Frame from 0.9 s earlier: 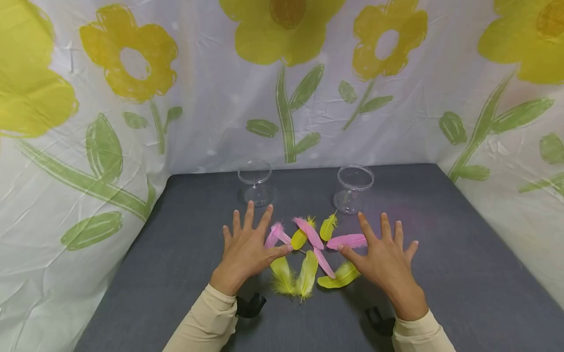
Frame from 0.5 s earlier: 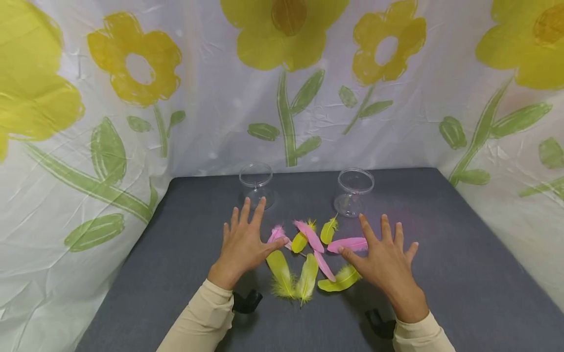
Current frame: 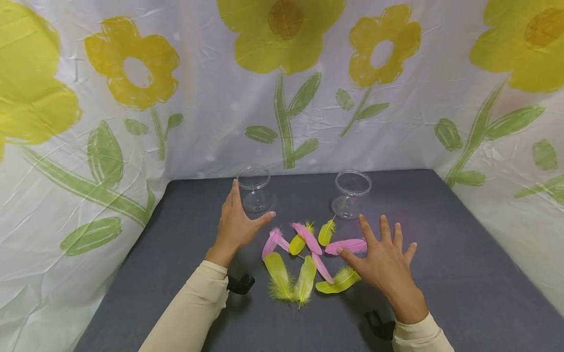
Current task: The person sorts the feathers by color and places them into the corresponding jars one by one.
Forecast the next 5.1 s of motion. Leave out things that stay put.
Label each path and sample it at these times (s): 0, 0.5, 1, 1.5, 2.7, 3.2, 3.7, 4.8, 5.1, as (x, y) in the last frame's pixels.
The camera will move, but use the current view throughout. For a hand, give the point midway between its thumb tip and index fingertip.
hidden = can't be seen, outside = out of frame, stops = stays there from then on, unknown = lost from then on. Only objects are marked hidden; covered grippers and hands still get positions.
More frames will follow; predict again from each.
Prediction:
clear plastic jar: (255, 190) (255, 190) (255, 190) (254, 188) (244, 204) (238, 224) (237, 243) (235, 249) (235, 250)
left hand: (250, 196) (239, 182) (240, 183) (246, 186) (237, 201) (232, 222) (230, 241) (229, 246) unknown

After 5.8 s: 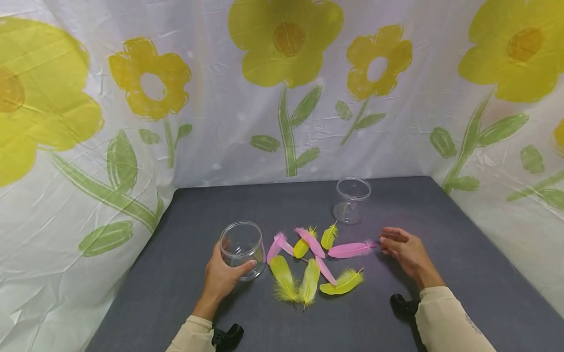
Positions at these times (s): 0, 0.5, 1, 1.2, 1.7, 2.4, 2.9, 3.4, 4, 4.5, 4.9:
pink feather: (351, 250) (351, 250) (350, 247) (352, 245) (346, 229) (303, 213) (269, 221) (252, 234) (247, 249) (252, 256) (251, 256)
right hand: (374, 234) (371, 237) (371, 239) (374, 238) (369, 220) (330, 198) (291, 200) (266, 209) (252, 224) stops

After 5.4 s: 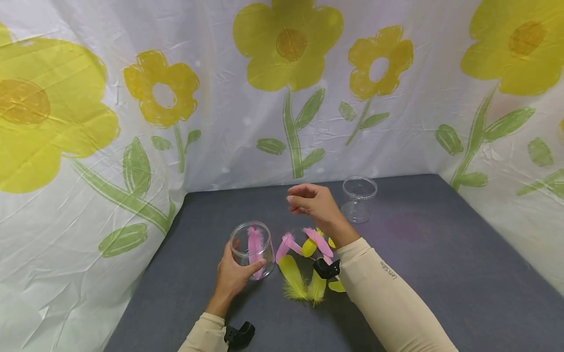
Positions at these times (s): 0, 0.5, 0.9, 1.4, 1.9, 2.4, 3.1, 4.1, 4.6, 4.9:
pink feather: (283, 248) (283, 248) (283, 248) (283, 248) (283, 248) (283, 248) (283, 248) (288, 240) (297, 221) (293, 211)
right hand: (284, 196) (313, 181) (322, 184) (322, 191) (314, 199) (303, 208) (291, 220) (292, 219) (302, 201) (299, 190)

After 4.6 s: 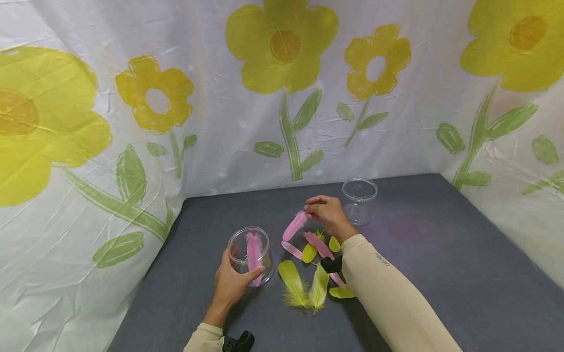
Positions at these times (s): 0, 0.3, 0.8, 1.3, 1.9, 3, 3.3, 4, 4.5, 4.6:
pink feather: (294, 226) (291, 215) (271, 217) (255, 235) (247, 246) (256, 255) stops
right hand: (300, 205) (297, 193) (279, 190) (262, 208) (257, 219) (254, 223) (258, 217) (289, 198) (311, 200) (312, 200)

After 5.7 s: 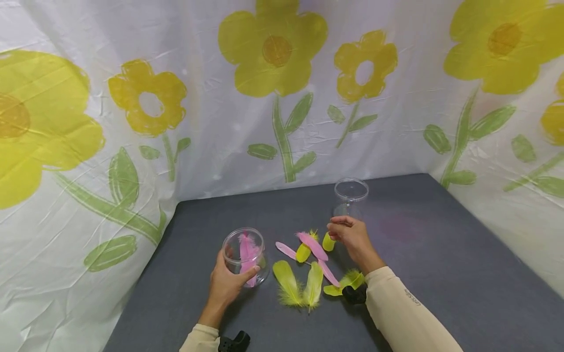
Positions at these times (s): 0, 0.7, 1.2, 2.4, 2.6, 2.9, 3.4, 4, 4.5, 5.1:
pink feather: (313, 246) (313, 246) (313, 246) (313, 246) (310, 246) (309, 245) (312, 239) (314, 220) (299, 212) (269, 229)
right hand: (323, 222) (321, 237) (320, 242) (313, 239) (312, 244) (312, 248) (314, 239) (316, 221) (303, 214) (278, 226)

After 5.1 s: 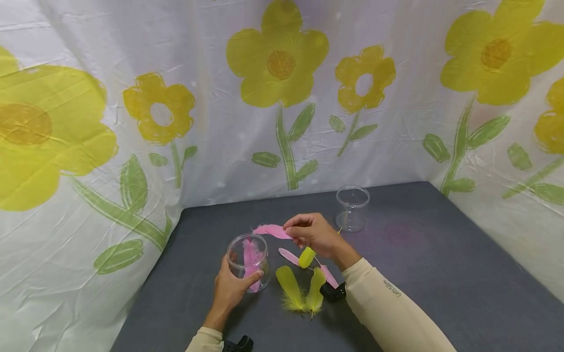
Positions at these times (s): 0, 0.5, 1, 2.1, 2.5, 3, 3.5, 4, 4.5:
pink feather: (273, 231) (261, 242) (256, 248) (257, 258) (255, 265) stops
right hand: (281, 229) (267, 238) (257, 240) (251, 236) (261, 229) (285, 217) (308, 212) (322, 220) (337, 239)

